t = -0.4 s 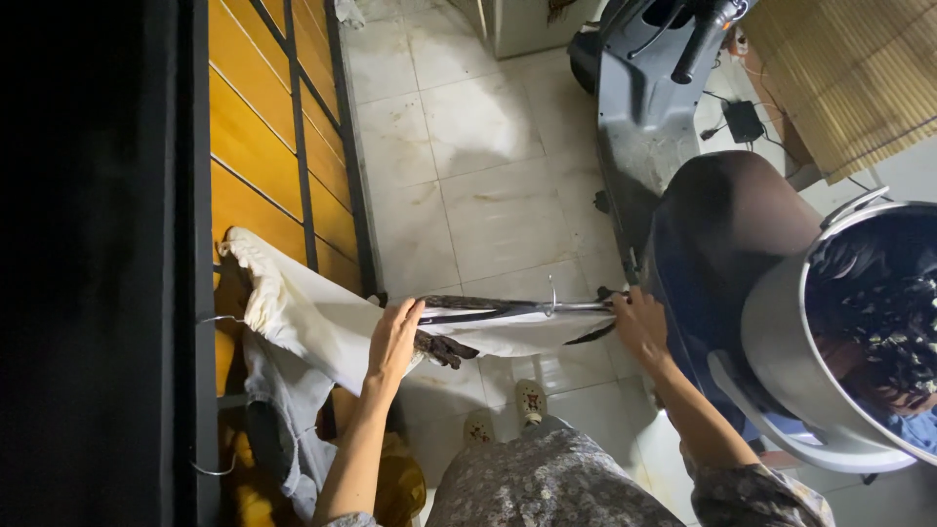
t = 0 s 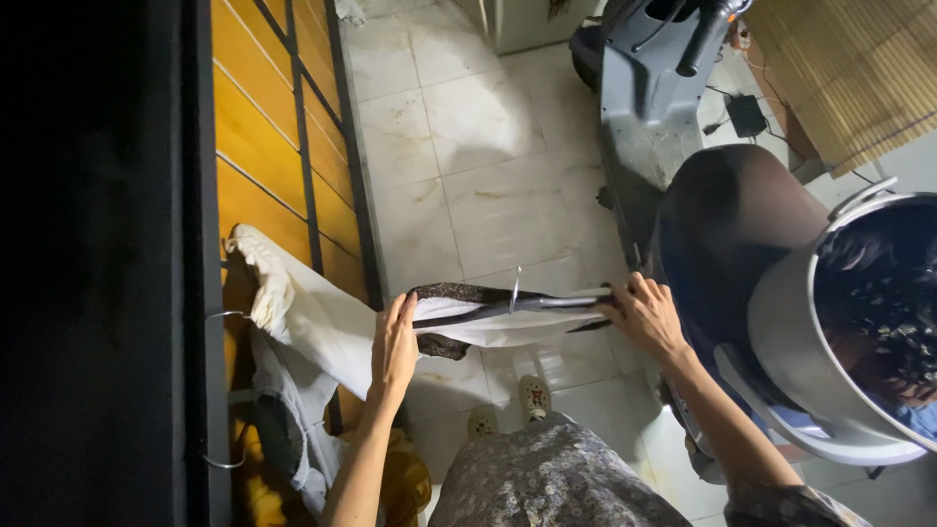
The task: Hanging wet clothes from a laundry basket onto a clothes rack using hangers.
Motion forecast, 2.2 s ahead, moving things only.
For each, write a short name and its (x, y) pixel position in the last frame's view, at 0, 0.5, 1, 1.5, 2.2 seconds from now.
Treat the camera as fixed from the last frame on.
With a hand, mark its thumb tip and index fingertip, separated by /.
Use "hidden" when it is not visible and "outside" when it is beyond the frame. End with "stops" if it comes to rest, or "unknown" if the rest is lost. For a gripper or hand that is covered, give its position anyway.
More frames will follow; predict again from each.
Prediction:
black hanger with metal hook: (515, 305) (523, 289) (522, 299) (529, 295) (542, 312)
white garment with dark lace trim: (509, 328) (517, 324) (541, 321) (554, 330) (569, 332)
left hand: (407, 327)/(410, 294) (383, 308)/(399, 292) (474, 313)/(461, 278) (489, 303)/(488, 292) (493, 312)/(492, 298)
right hand: (601, 309)/(614, 293) (628, 300)/(636, 287) (618, 303)/(626, 300) (632, 301)/(633, 296) (680, 322)/(674, 305)

